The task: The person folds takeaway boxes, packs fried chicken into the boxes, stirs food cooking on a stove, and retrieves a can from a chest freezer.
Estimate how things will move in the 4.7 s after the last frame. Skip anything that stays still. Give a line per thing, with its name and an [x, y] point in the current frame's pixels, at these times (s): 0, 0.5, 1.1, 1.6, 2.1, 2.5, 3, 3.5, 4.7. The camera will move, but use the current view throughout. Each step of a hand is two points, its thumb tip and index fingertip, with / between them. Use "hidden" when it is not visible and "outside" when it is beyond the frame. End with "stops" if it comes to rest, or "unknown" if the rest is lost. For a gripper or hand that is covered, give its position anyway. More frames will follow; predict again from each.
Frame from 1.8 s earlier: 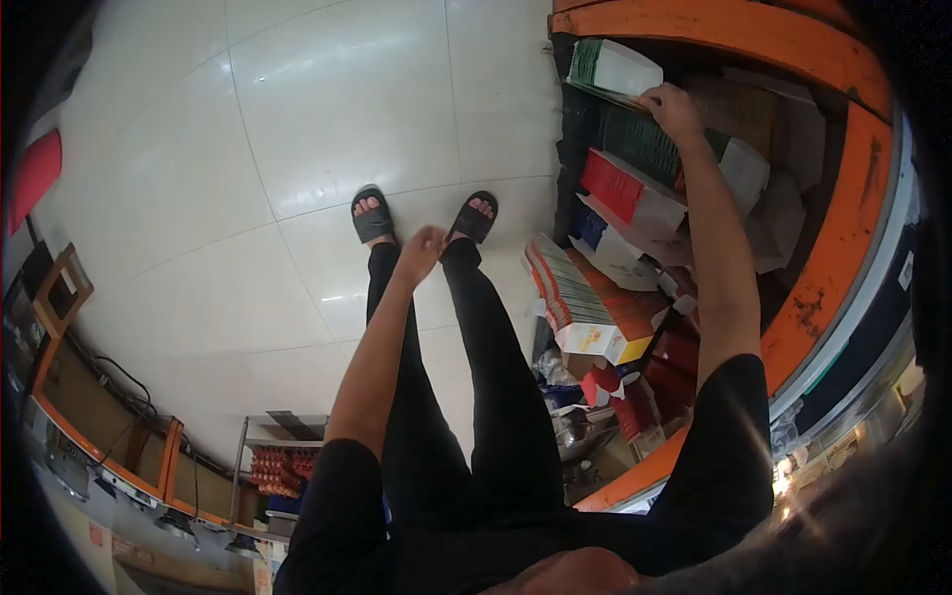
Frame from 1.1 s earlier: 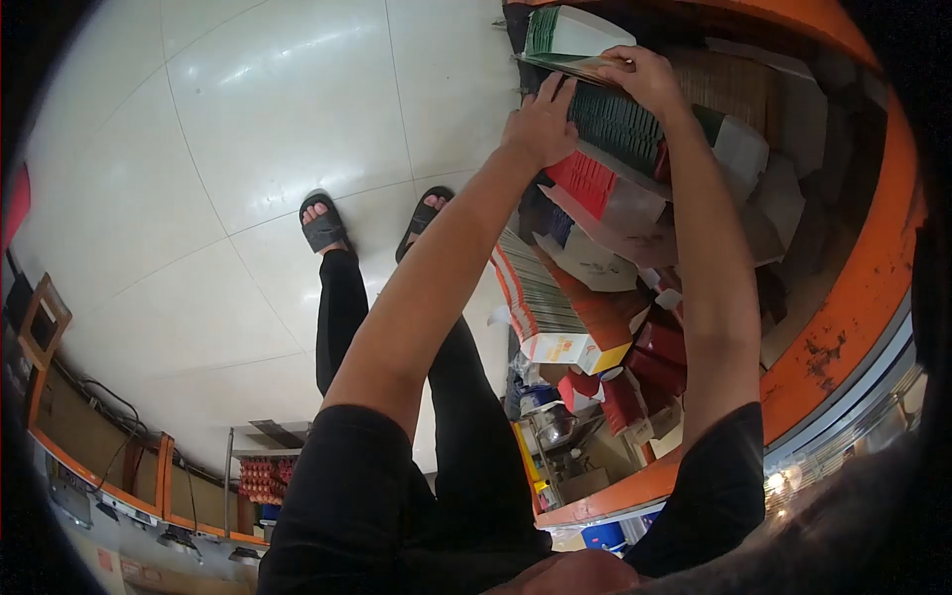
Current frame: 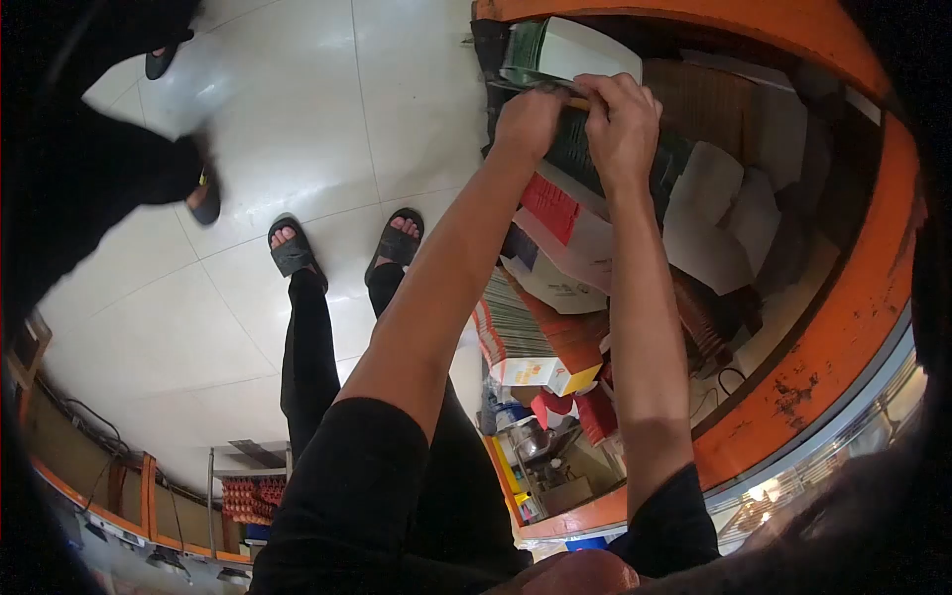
white, orange and green takeaway box: [547, 85] [614, 18] hidden hidden hidden hidden hidden hidden hidden
white, orange and green takeaway box: hidden [515, 155] outside hidden hidden hidden hidden hidden hidden
left hand: [553, 104]/[563, 97] [470, 134]/[465, 107] unknown
right hand: [593, 94]/[583, 81] [652, 278]/[669, 267] unknown

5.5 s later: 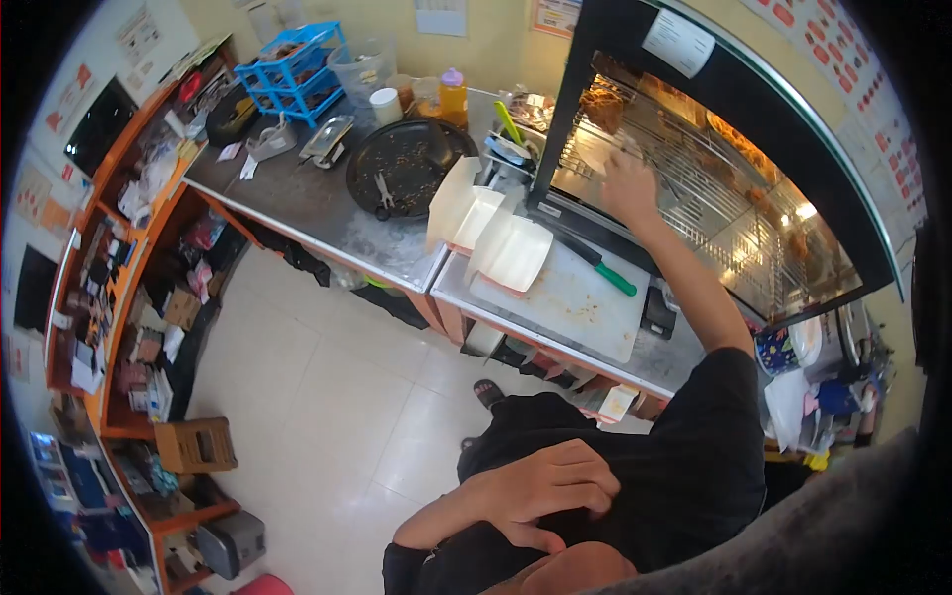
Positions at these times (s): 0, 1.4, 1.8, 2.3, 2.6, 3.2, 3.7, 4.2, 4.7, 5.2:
sliding glass warmer door: [681, 193] [776, 256] stops
left hand: [564, 557]/[608, 505] [590, 490]/[596, 472] [462, 450]/[489, 455] [450, 355]/[449, 341] [417, 352]/[414, 344] [387, 351]/[393, 347] [371, 345]/[385, 339] [393, 364]/[396, 356] [390, 356]/[390, 350] [421, 366]/[421, 362]
right hand: [608, 186]/[614, 167] [670, 305]/[679, 293] [683, 278]/[688, 278] [514, 342]/[515, 340] [458, 360]/[458, 358] [483, 344]/[479, 338] [431, 361]/[419, 339] [402, 357]/[403, 323] [394, 338]/[391, 316] [430, 355]/[449, 324]

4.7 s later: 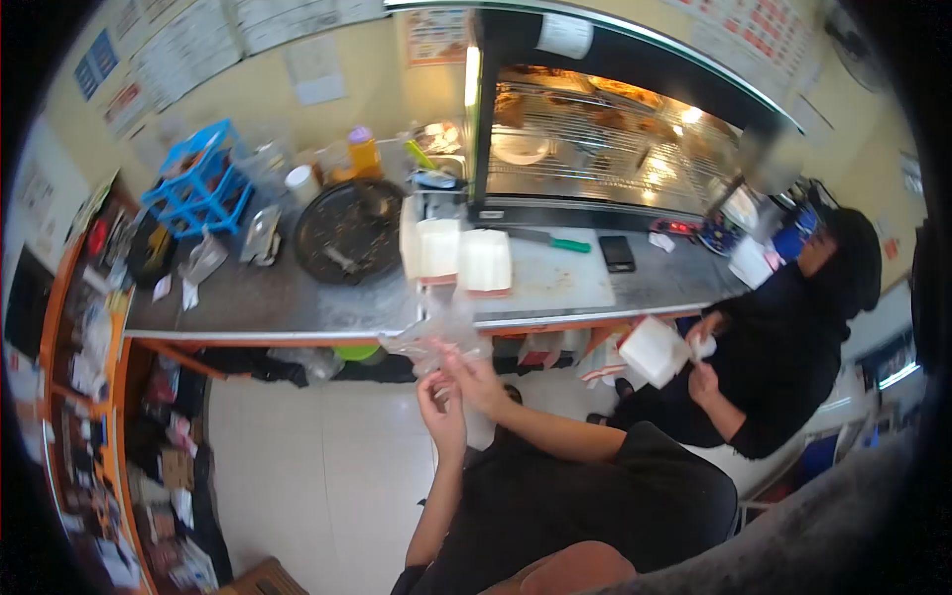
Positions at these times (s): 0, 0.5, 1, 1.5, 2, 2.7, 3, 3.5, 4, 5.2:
fried chicken piece: hidden hidden hidden hidden hidden hidden hidden hidden [699, 149] [699, 262]
sliding glass warmer door: hidden hidden hidden hidden [700, 165] [692, 163] [677, 161] [635, 155] stops
left hand: [448, 382]/[445, 377] [481, 374]/[478, 372] [525, 382]/[522, 380] [566, 372]/[564, 369] [573, 305]/[574, 305] [569, 330]/[568, 333] [548, 407]/[545, 411] [617, 371]/[613, 373] [615, 434]/[609, 437] [615, 394]/[611, 397]
right hand: [449, 361]/[433, 346] [486, 359]/[491, 322] [505, 353]/[514, 314] [561, 303]/[589, 271] [734, 206]/[739, 202] [731, 186]/[733, 180] [723, 181]/[720, 182] [707, 172]/[706, 161] [697, 134]/[690, 133] [705, 272]/[701, 261]

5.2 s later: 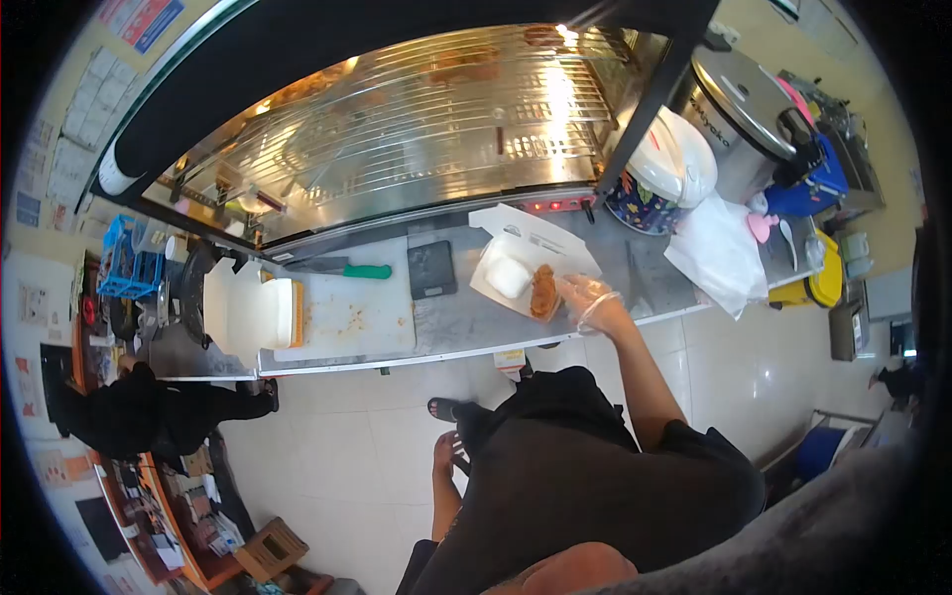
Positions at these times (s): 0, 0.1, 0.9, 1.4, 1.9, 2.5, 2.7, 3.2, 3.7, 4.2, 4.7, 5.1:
red takeaway box with white interior: [524, 268] [524, 268] [524, 268] [524, 268] [524, 268] [526, 265] [526, 266] [488, 306] [319, 426] [213, 441] [169, 386] [152, 359]
fried chicken piece: [543, 292] [543, 292] [545, 294] [567, 275] [537, 293] [546, 284] [548, 283] [514, 308] [322, 408] [214, 426] [170, 376] [151, 351]
left hand: [449, 433]/[455, 430] [448, 424]/[452, 423] [447, 450]/[453, 447] [440, 412]/[445, 410] [442, 438]/[448, 435] [476, 274]/[466, 266] [489, 277]/[481, 275] [455, 336]/[426, 322] [325, 452]/[324, 439] [228, 461]/[227, 459] [179, 399]/[183, 403] [163, 374]/[167, 375]
right hand: [557, 305]/[560, 280] [573, 298]/[576, 290] [563, 303]/[557, 290] [581, 281]/[572, 262] [550, 301]/[541, 281] [561, 290]/[568, 284] [558, 301]/[565, 294] [543, 304]/[541, 295] [314, 399]/[307, 393] [261, 400]/[263, 391] [216, 374]/[222, 369] [226, 380]/[232, 374]

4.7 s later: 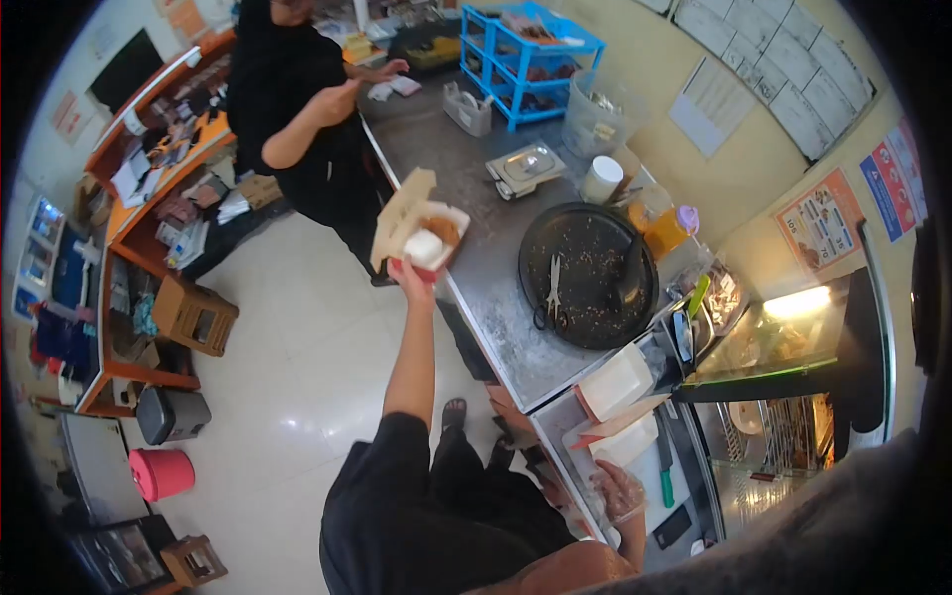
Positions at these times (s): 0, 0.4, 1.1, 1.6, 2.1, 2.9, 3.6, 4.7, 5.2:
red takeaway box with white interior: [422, 234] [434, 162] [449, 163] stops
fried chicken piece: [440, 229] [447, 158] hidden hidden hidden hidden hidden hidden hidden
sliding glass warmer door: [770, 491] [770, 491] [770, 491] [770, 491] [770, 491] [770, 491] [776, 538] [778, 548] [778, 548]
sliding glass warmer door: [770, 514] [770, 514] [770, 514] [768, 516] [770, 534] outside outside hidden hidden
left hand: [406, 255]/[394, 252] [417, 189]/[410, 187] [490, 471]/[488, 473] [523, 509]/[521, 505] [478, 522]/[476, 516] [500, 513]/[502, 510] [465, 529]/[464, 524] [516, 504]/[516, 502] [656, 522]/[652, 523]
right hand: [604, 479]/[600, 466] [584, 471]/[581, 460] [747, 585]/[748, 584] [771, 565]/[774, 566] [769, 561]/[776, 562] [744, 499]/[767, 480] [744, 524]/[764, 512] [781, 506]/[806, 489] [696, 542]/[707, 530]

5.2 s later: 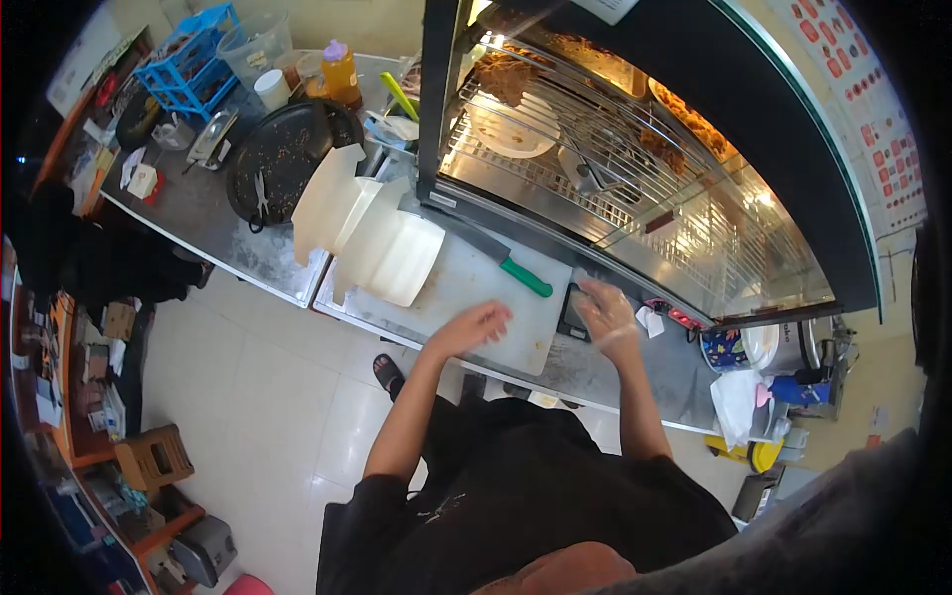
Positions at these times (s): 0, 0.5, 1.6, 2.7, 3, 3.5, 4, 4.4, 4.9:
translucent round plastic bowl: [513, 123] [518, 145] [634, 325] [647, 337] [611, 317] [602, 313] [591, 312] [588, 310] [559, 294]
left hand: [503, 317]/[509, 321] [482, 385]/[487, 383] [556, 357]/[567, 332] [587, 320]/[595, 301] [522, 321]/[524, 306] [453, 346]/[454, 333] [423, 356]/[432, 351] [348, 333]/[358, 328] [317, 309]/[327, 304]
right hand: [582, 308]/[586, 285] [516, 190]/[517, 178] [632, 368]/[637, 363] [646, 380]/[652, 376] [612, 359]/[616, 355] [632, 332]/[634, 327] [619, 307]/[622, 303] [583, 299]/[586, 298] [662, 111]/[673, 91]

